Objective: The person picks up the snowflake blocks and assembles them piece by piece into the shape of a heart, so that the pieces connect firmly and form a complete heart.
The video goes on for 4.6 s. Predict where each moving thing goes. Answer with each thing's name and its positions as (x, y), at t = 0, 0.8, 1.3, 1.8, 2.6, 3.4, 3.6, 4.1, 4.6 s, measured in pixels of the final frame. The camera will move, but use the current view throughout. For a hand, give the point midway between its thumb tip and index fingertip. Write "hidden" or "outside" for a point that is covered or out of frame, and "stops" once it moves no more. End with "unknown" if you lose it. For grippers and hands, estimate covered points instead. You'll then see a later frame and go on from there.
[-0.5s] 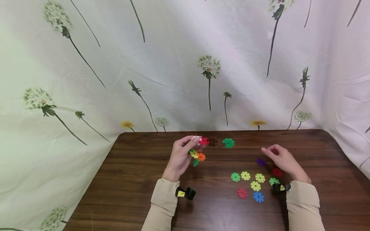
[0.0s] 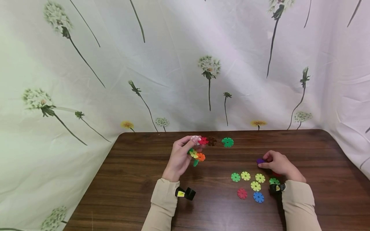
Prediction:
purple snowflake block: (261, 162) (261, 162) (260, 160) (258, 159) (251, 143) (240, 142) (240, 142) (237, 142) (234, 141)
right hand: (254, 163) (255, 163) (254, 161) (251, 159) (244, 143) (234, 142) (234, 143) (233, 145) (229, 145)

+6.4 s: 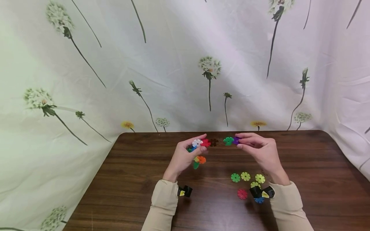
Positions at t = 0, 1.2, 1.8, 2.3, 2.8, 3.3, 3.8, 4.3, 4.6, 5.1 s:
multicolored chain of snowflake blocks: (206, 143) (206, 152) (204, 150) stops
brown snowflake block: (265, 172) (265, 172) (265, 172) (265, 172) (265, 172) (265, 171) (266, 171) (263, 164) (257, 150) (246, 145)
left hand: (199, 142) (200, 151) (200, 149) stops
right hand: (231, 144) (229, 147) (228, 147) (227, 144) (251, 152) (258, 171) (259, 172) (256, 163) (249, 149) (240, 144)

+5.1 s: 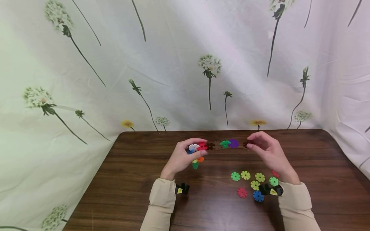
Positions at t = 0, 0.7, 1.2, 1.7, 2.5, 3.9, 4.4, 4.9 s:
multicolored chain of snowflake blocks: (202, 147) (202, 148) (203, 149) (203, 150) (202, 148) (201, 158) stops
purple snowflake block: (234, 144) (234, 144) (234, 146) (234, 147) (233, 145) (226, 153) stops
brown snowflake block: (246, 144) (243, 144) (242, 144) (242, 144) (240, 142) (232, 150) stops
left hand: (199, 147) (199, 147) (199, 148) (199, 149) (200, 147) (206, 157) stops
right hand: (240, 143) (237, 142) (235, 143) (235, 144) (234, 141) (226, 150) stops

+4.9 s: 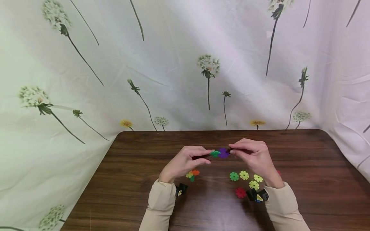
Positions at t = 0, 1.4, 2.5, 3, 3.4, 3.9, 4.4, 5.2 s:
multicolored chain of snowflake blocks: (199, 158) (197, 157) (198, 157) (198, 159) (198, 160) (200, 167) (198, 169) (195, 169)
purple snowflake block: (223, 153) (221, 149) (221, 149) (222, 148) (222, 146) (218, 149) (208, 148) (204, 149)
brown snowflake block: (230, 150) (229, 146) (228, 145) (229, 145) (229, 143) (222, 145) (211, 148) (207, 147)
left hand: (205, 158) (203, 155) (203, 155) (204, 154) (205, 152) (202, 155) (196, 156) (192, 156)
right hand: (222, 151) (222, 146) (220, 144) (221, 142) (223, 142) (223, 154) (225, 176) (226, 176)

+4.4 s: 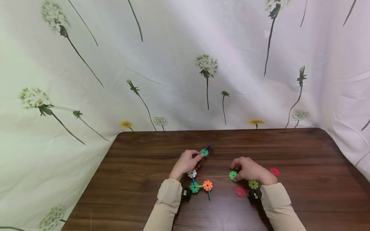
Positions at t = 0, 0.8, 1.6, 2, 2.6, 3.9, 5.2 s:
purple snowflake block: (208, 148) (204, 149) (204, 149) (201, 148) (198, 148) (197, 148) (207, 147)
brown snowflake block: (210, 147) (206, 147) (206, 147) (203, 146) (200, 146) (198, 146) (209, 145)
light green snowflake block: (233, 175) (233, 175) (219, 188) (217, 191) (218, 190) (218, 190) (208, 195)
left hand: (195, 156) (191, 156) (203, 185) (203, 181) (203, 179) (205, 180) (201, 183)
right hand: (224, 175) (225, 175) (211, 186) (211, 190) (210, 188) (210, 188) (231, 170)

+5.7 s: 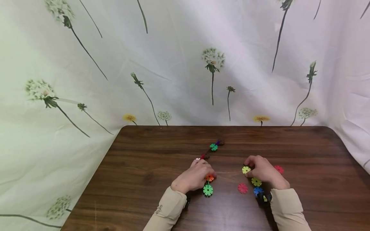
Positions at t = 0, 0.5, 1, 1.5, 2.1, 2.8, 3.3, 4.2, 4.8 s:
yellow snowflake block: (246, 170) (247, 170) (231, 172) (219, 187) (216, 190) (214, 188) stops
left hand: (202, 178) (200, 173) (196, 192) (200, 195) (200, 193) (200, 191) stops
right hand: (238, 171) (239, 171) (223, 173) (212, 188) (210, 190) (208, 189) (207, 189) (235, 170) (236, 186)

